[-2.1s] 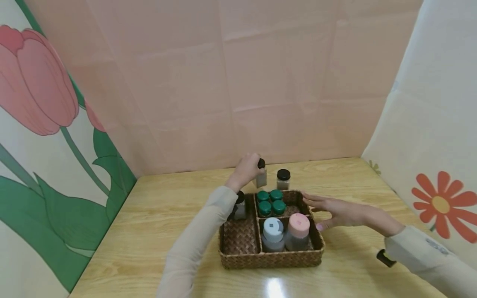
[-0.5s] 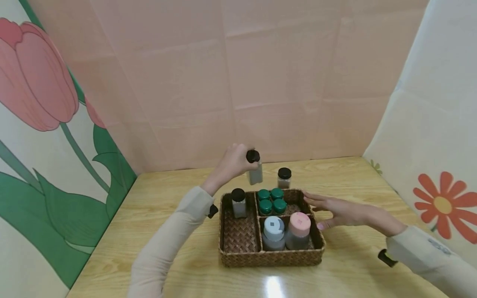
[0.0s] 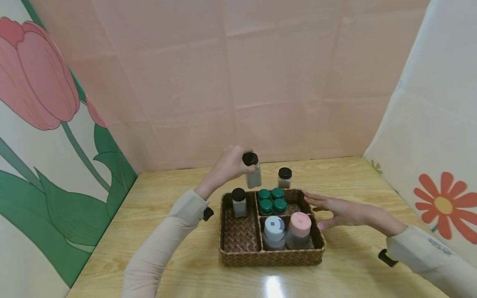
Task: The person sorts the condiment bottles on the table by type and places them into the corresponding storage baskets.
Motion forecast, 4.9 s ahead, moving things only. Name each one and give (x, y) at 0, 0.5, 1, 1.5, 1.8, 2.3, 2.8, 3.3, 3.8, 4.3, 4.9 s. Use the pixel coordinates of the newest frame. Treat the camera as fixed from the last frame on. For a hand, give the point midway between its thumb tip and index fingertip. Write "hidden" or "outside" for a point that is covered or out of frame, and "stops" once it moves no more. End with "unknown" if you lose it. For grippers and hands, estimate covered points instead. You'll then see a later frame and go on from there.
clear spice bottle with black cap: (253, 171) (248, 170) (244, 176) (243, 183) (242, 190) (240, 199) (240, 206) (239, 211) (240, 214) stops
left hand: (268, 163) (263, 161) (258, 164) (257, 172) (257, 178) (255, 188) (256, 197) (256, 202) (256, 205) (256, 207) (255, 209)

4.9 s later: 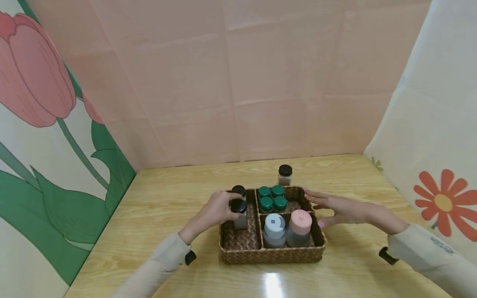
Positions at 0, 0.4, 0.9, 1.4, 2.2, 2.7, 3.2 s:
left hand: (255, 207) (254, 206) (253, 204) (251, 198) (259, 189) (271, 181) (280, 172)

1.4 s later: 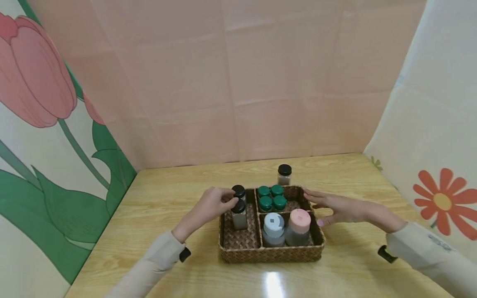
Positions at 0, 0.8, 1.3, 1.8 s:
left hand: (250, 197) (258, 188) (270, 181) (279, 172)

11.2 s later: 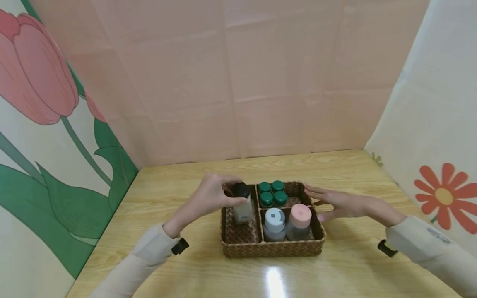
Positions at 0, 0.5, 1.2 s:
clear spice bottle with black cap: (242, 203) (243, 213) (241, 222)
left hand: (258, 191) (259, 203) (257, 214)

